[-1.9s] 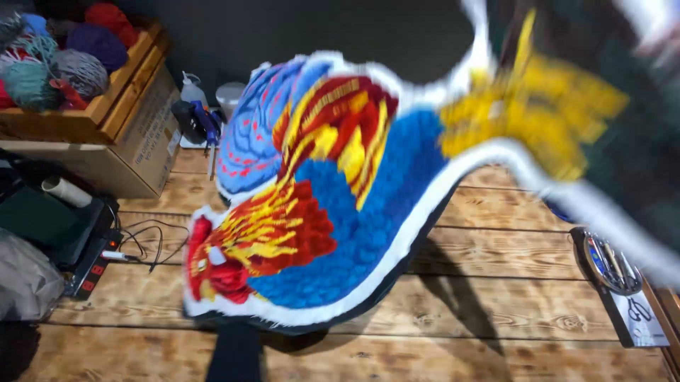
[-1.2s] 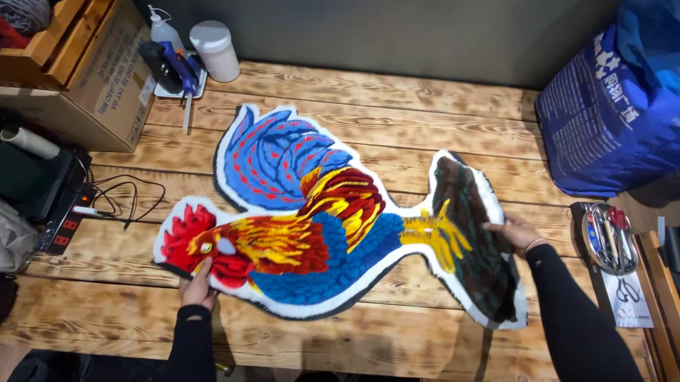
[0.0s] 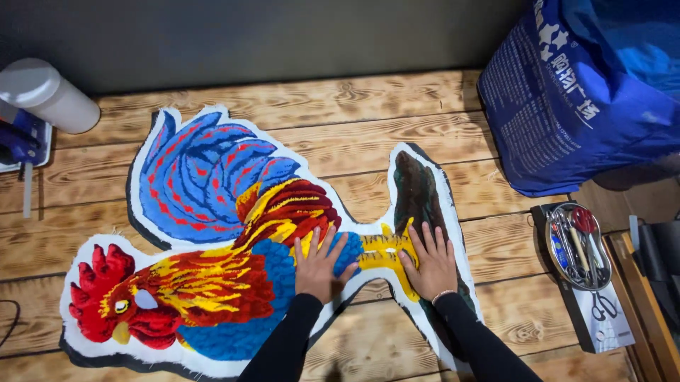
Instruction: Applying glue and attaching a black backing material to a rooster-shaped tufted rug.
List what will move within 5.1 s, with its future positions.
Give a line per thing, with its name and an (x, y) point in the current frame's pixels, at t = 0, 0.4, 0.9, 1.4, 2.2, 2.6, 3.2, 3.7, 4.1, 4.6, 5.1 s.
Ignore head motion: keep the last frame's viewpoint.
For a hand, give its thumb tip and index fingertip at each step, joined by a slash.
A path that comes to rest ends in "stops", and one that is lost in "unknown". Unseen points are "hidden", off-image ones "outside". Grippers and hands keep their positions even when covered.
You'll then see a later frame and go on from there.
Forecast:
rooster-shaped tufted rug with black backing: (272, 244) (272, 244) (272, 244) (272, 244) (272, 244) (272, 244) (277, 244) (286, 233) stops
left hand: (357, 263)/(347, 231) (360, 259)/(347, 227) (383, 251)/(381, 225) (381, 251)/(376, 221) (393, 243)/(383, 214) (404, 233)/(395, 207) (399, 166)/(384, 155) (418, 137)/(418, 131) (425, 159)/(431, 149) (430, 163)/(436, 152) (425, 139)/(424, 140)
right hand: (401, 252)/(411, 224) (403, 246)/(413, 220) (399, 232)/(413, 206) (393, 183)/(398, 161) (420, 211)/(425, 185) (400, 176)/(410, 152) (419, 138)/(420, 139) (445, 128)/(440, 131) (447, 128)/(441, 131) (448, 129)/(443, 131) (450, 135)/(442, 134)

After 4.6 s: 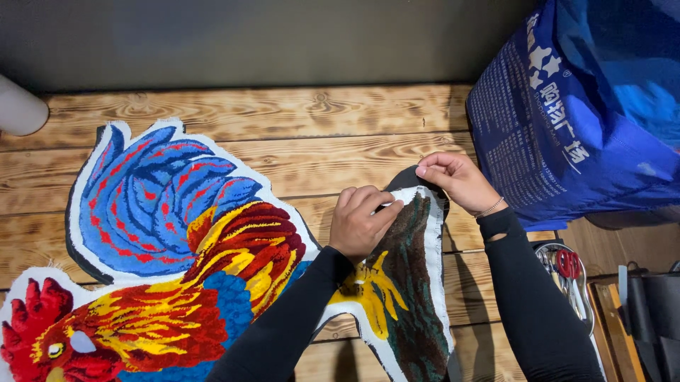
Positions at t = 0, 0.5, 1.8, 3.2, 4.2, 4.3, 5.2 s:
left hand: (395, 215)/(401, 204) (393, 184)/(394, 183) (388, 227)/(395, 216) (327, 265)/(332, 238) (320, 296)/(308, 255) (319, 297)/(308, 256) (267, 321)/(251, 283)
right hand: (421, 172)/(416, 173) (421, 180)/(414, 178) (422, 198)/(413, 199) (362, 233)/(369, 205) (368, 290)/(378, 258) (374, 306)/(385, 273) (389, 354)/(402, 317)

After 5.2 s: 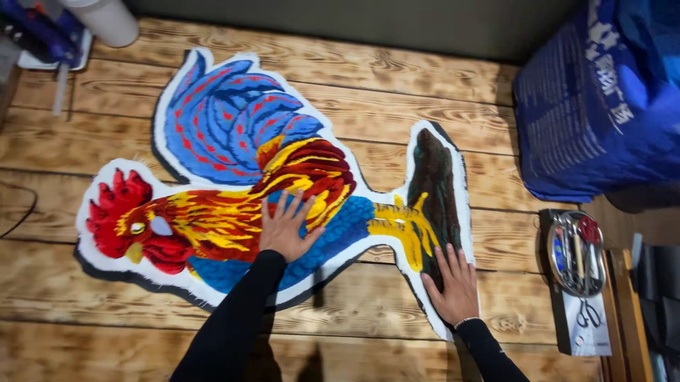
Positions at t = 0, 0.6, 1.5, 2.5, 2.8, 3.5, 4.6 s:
left hand: (323, 229)/(313, 195) (176, 219)/(145, 190) (167, 220)/(137, 189) (182, 214)/(166, 181) (182, 215)/(164, 182) (187, 220)/(172, 185) (207, 150)/(182, 115)
right hand: (424, 276)/(439, 246) (261, 234)/(269, 201) (191, 240)/(194, 200) (212, 196)/(207, 167) (223, 194)/(211, 164) (168, 120)/(164, 96) (186, 76)/(199, 51)

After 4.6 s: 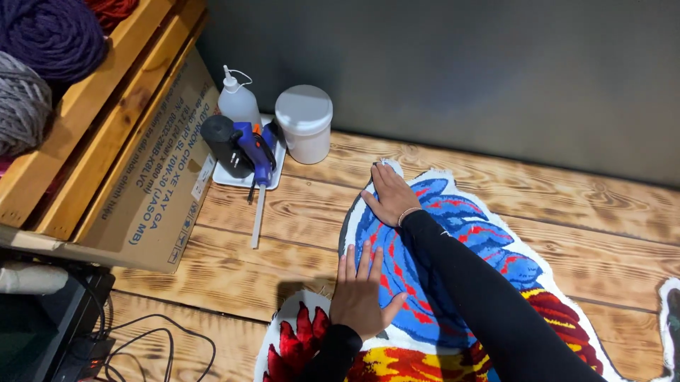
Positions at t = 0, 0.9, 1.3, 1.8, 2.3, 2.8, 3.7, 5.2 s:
rooster-shaped tufted rug with black backing: (505, 350) (505, 350) (505, 350) (507, 343) (508, 342) (510, 343) (509, 342) (526, 381)
left hand: (404, 296)/(376, 248) (403, 297)/(375, 250) (403, 296)/(373, 250) (403, 291)/(376, 246) (402, 294)/(376, 248) (400, 292)/(375, 248) (401, 292)/(375, 248) (442, 276)/(427, 236)
right hand: (363, 193)/(376, 167) (372, 192)/(388, 164) (412, 198)/(431, 174) (386, 168)/(392, 166) (399, 191)/(400, 178) (399, 187)/(401, 175) (383, 169)/(385, 173) (446, 267)/(463, 232)

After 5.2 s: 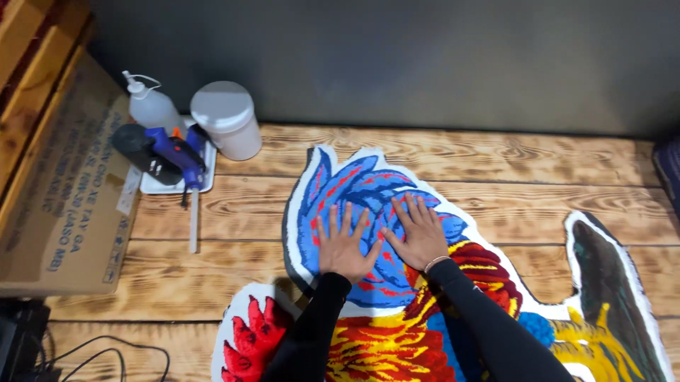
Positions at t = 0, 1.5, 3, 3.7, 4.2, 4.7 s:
left hand: (377, 240)/(361, 206) (403, 309)/(401, 301) outside/(530, 349) outside outside outside
right hand: (383, 232)/(395, 197) (468, 287)/(468, 277) (544, 374)/(500, 331) outside outside outside

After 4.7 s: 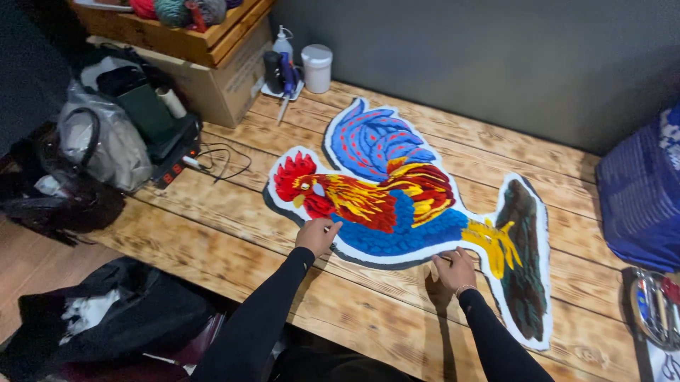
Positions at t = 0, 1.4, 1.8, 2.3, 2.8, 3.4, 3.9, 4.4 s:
left hand: (340, 229)/(330, 234) (295, 169)/(320, 170) (315, 175)/(327, 172) (311, 210)/(319, 208) (302, 245)/(307, 242) (295, 304)/(303, 306) (339, 297)/(344, 304) (400, 258)/(404, 264)
right hand: (435, 258)/(445, 253) (289, 172)/(297, 161) (328, 182)/(325, 176) (345, 210)/(332, 204) (384, 270)/(368, 269) outside/(437, 379) outside (521, 375)/(506, 363)

